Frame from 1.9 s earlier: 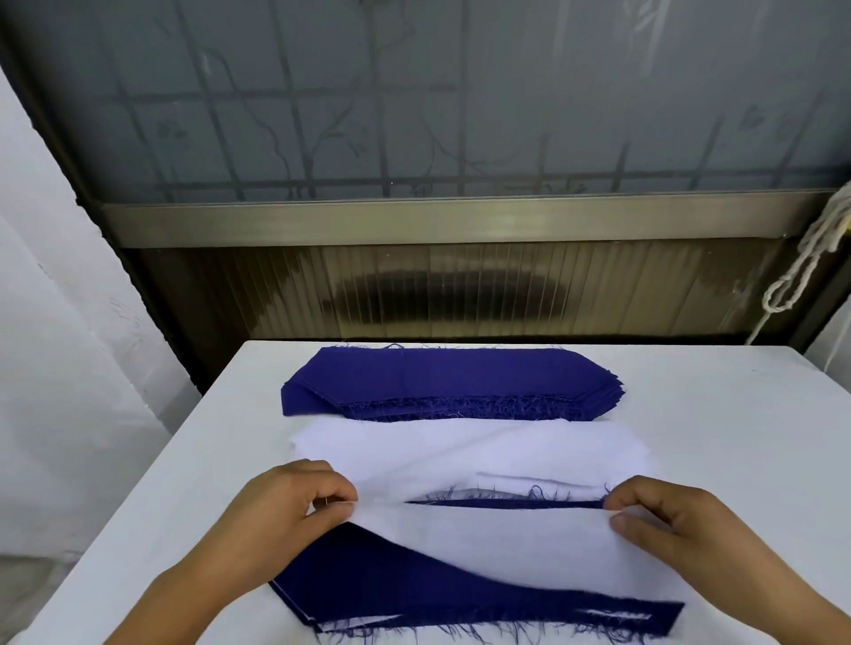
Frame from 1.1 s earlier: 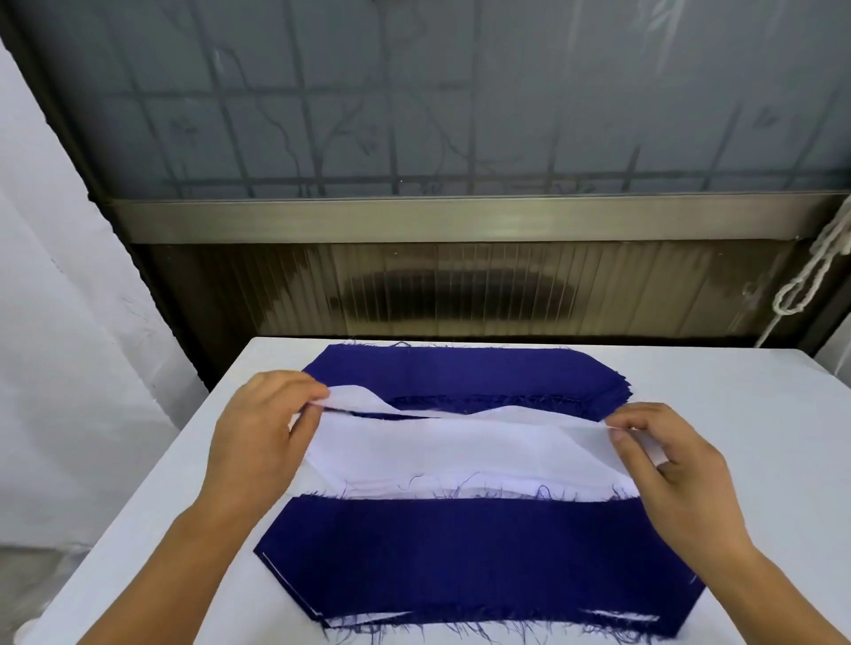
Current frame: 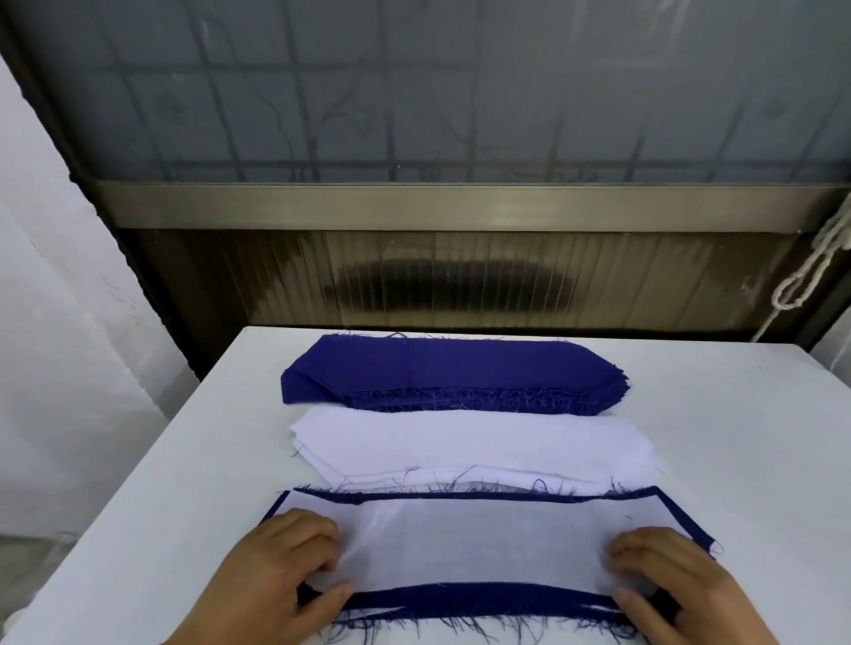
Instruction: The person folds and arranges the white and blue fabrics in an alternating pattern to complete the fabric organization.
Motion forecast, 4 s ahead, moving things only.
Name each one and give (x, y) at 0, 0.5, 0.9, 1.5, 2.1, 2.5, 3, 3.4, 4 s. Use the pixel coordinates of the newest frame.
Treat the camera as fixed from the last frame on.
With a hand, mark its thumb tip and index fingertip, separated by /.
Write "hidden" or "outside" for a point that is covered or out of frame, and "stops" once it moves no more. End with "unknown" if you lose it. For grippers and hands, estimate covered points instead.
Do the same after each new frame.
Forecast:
left hand: (344, 596)/(322, 586) (335, 527)/(332, 538) (410, 461)/(412, 433) (404, 461)/(408, 463) (408, 458)/(399, 460) (382, 446)/(388, 446) (380, 438)/(383, 444) (386, 438)/(384, 448) (387, 444)/(384, 449)
right hand: (617, 567)/(611, 566) (618, 554)/(622, 551) (550, 469)/(543, 437) (562, 467)/(553, 457) (567, 460)/(564, 460) (573, 460)/(564, 459) (579, 452)/(572, 458) (499, 462)/(505, 430) (588, 439)/(571, 431)

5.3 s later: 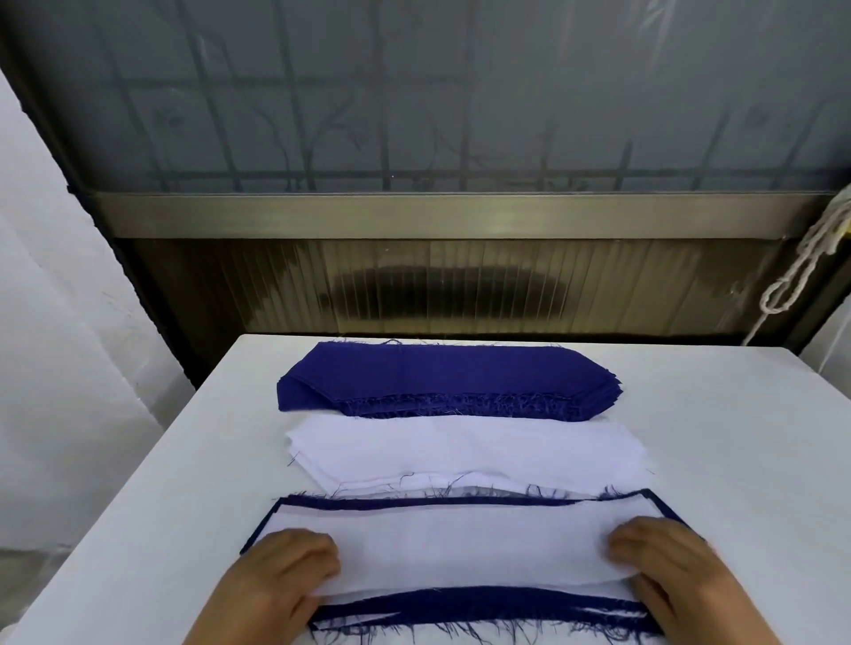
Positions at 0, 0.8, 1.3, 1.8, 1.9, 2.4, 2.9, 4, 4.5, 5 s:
blue fabric piece: (451, 370) (451, 370) (451, 370) (451, 370) (451, 370) (453, 366) (454, 365) (460, 356) (472, 535) (475, 546)
left hand: (327, 557)/(337, 567) (375, 574)/(366, 566) (350, 528)/(344, 538) (413, 403)/(417, 375) (412, 392)/(412, 363) (399, 379)/(404, 385) (410, 375)/(412, 378) (338, 338)/(346, 331) (332, 509)/(331, 517) (321, 564)/(336, 554)
right hand: (626, 545)/(608, 547) (596, 555)/(596, 547) (598, 547)/(603, 546) (534, 401)/(527, 371) (529, 396)/(522, 367) (536, 384)/(528, 391) (527, 382)/(521, 389) (581, 344)/(569, 334) (605, 507)/(624, 521) (626, 551)/(607, 554)

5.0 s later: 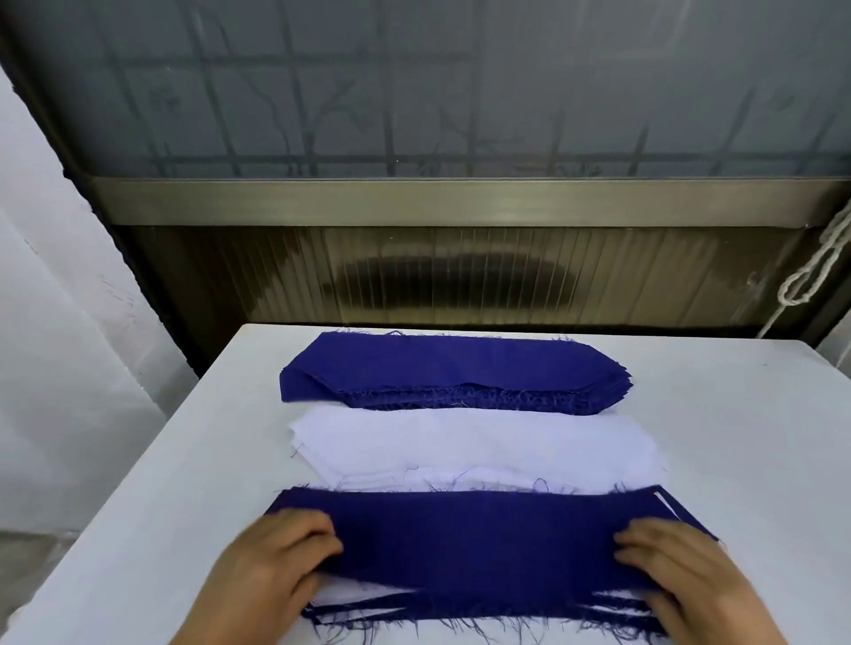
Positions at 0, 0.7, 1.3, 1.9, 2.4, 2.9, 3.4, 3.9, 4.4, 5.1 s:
blue fabric piece: (456, 362) (456, 362) (456, 362) (456, 362) (456, 362) (456, 362) (461, 358) (462, 356) (463, 350) (466, 531)
left hand: (324, 558)/(339, 547) (339, 564)/(359, 570) (438, 545)/(440, 525) (356, 518)/(358, 516) (410, 466)/(410, 423) (400, 395)/(402, 362) (386, 373)/(393, 370) (395, 374)/(388, 374) (376, 359)/(387, 353) (342, 490)/(340, 503)
right hand: (639, 550)/(617, 551) (664, 555)/(623, 550) (525, 549)/(521, 530) (621, 510)/(636, 522) (573, 452)/(563, 432) (554, 396)/(549, 362) (559, 376)/(550, 368) (552, 367)/(554, 383) (569, 363)/(555, 360) (590, 483)/(592, 495)

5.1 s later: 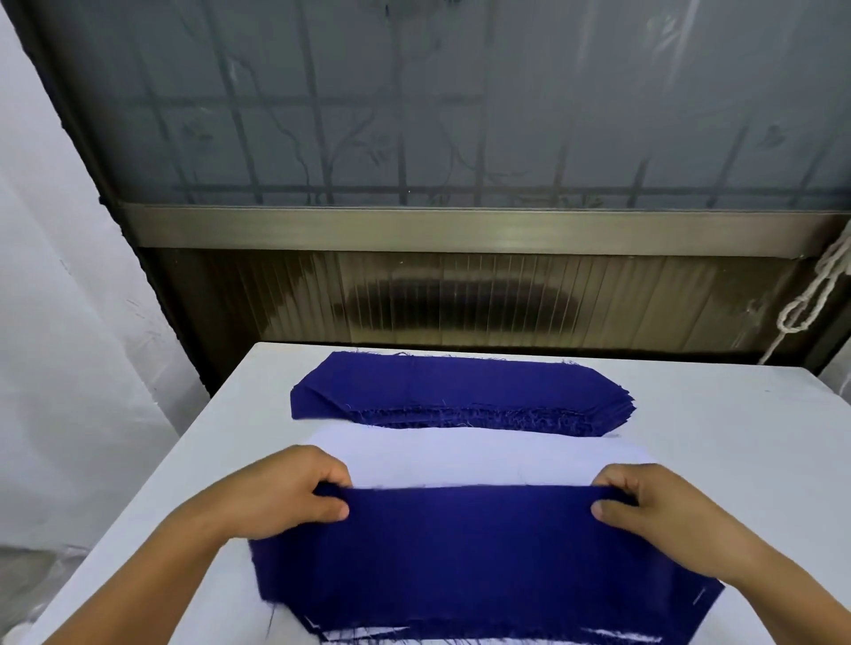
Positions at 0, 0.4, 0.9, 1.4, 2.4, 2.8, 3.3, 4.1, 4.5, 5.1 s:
blue fabric piece: (472, 549) (487, 519) (488, 567) stops
white fabric piece: (481, 456) (481, 456) (481, 456) (481, 456) (481, 456) (483, 460) (483, 459) (481, 453) (479, 554) (485, 564)
left hand: (351, 507)/(350, 519) (349, 532)/(352, 526) (354, 581)/(363, 586) (381, 621)/(371, 599) (415, 494)/(420, 472) (407, 499)/(414, 491) (400, 475)/(406, 477) (377, 458)/(382, 454) (361, 573)/(360, 575) (381, 611)/(372, 595)
right hand: (593, 505)/(595, 517) (655, 528)/(628, 524) (647, 570)/(625, 581) (611, 574)/(618, 587) (570, 503)/(564, 482) (580, 496)/(571, 486) (586, 483)/(580, 488) (594, 470)/(583, 466) (616, 580)/(590, 572) (617, 594)/(603, 582)

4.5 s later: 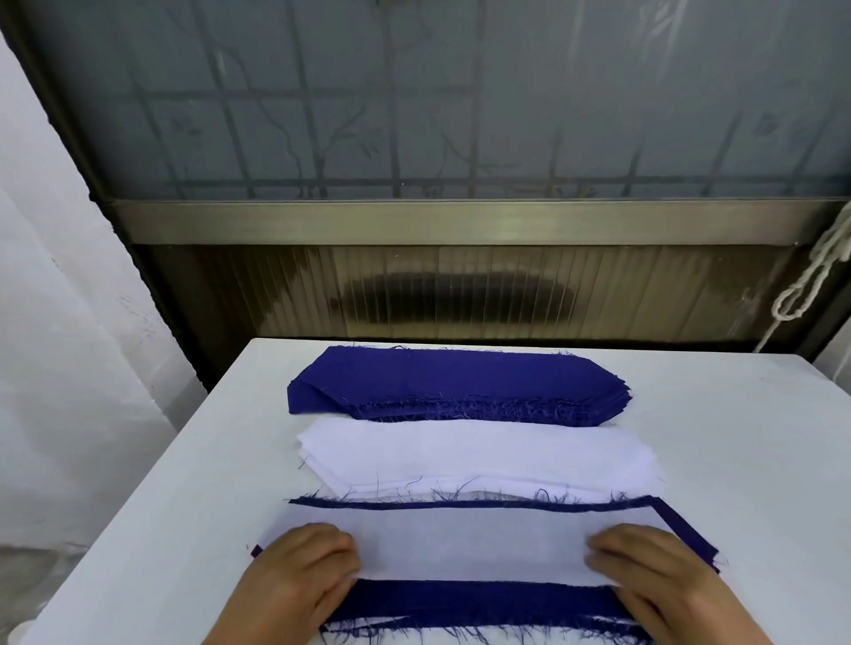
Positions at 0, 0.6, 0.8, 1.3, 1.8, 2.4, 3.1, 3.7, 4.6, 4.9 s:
white fabric piece: (477, 452) (477, 452) (477, 452) (477, 452) (480, 452) (481, 451) (476, 444) (476, 458) (481, 554) (482, 554)
left hand: (359, 565)/(359, 566) (379, 601)/(370, 586) (363, 560)/(345, 571) (417, 485)/(416, 469) (429, 487)/(438, 472) (432, 474)/(428, 481) (370, 469)/(382, 466) (335, 478)/(338, 480) (382, 572)/(368, 576) (343, 531)/(327, 545)
right hand: (612, 566)/(586, 560) (613, 580)/(599, 569) (626, 537)/(636, 556) (567, 485)/(562, 467) (553, 484)/(546, 473) (558, 468)/(551, 474) (588, 474)/(579, 472) (626, 476)/(610, 484) (599, 563)/(601, 574) (640, 549)/(645, 556)

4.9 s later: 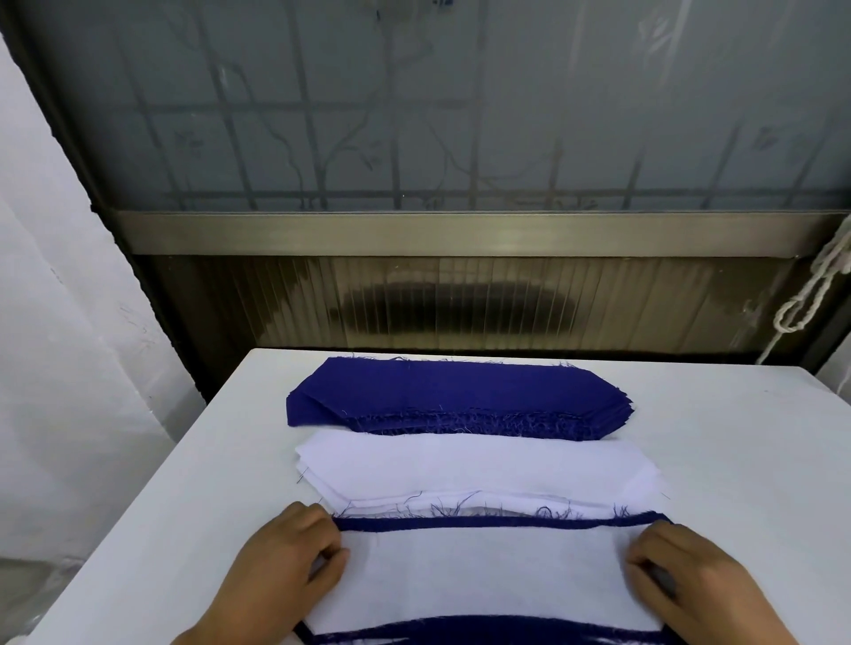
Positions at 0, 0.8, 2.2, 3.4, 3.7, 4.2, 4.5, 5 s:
blue fabric piece: (460, 387) (460, 387) (463, 384) (462, 381) (461, 375) (472, 558) (477, 455) (487, 568)
left hand: (341, 547)/(324, 562) (402, 404)/(409, 382) (413, 395)/(420, 399) (376, 391)/(382, 382) (352, 386)/(359, 379) (347, 525)/(341, 534) (329, 456)/(329, 456) (354, 593)/(351, 583)
right hand: (644, 568)/(649, 575) (559, 410)/(548, 393) (545, 403)/(548, 405) (554, 396)/(547, 394) (570, 398)/(559, 392) (594, 528)/(610, 543) (633, 457)/(614, 454) (634, 582)/(614, 572)

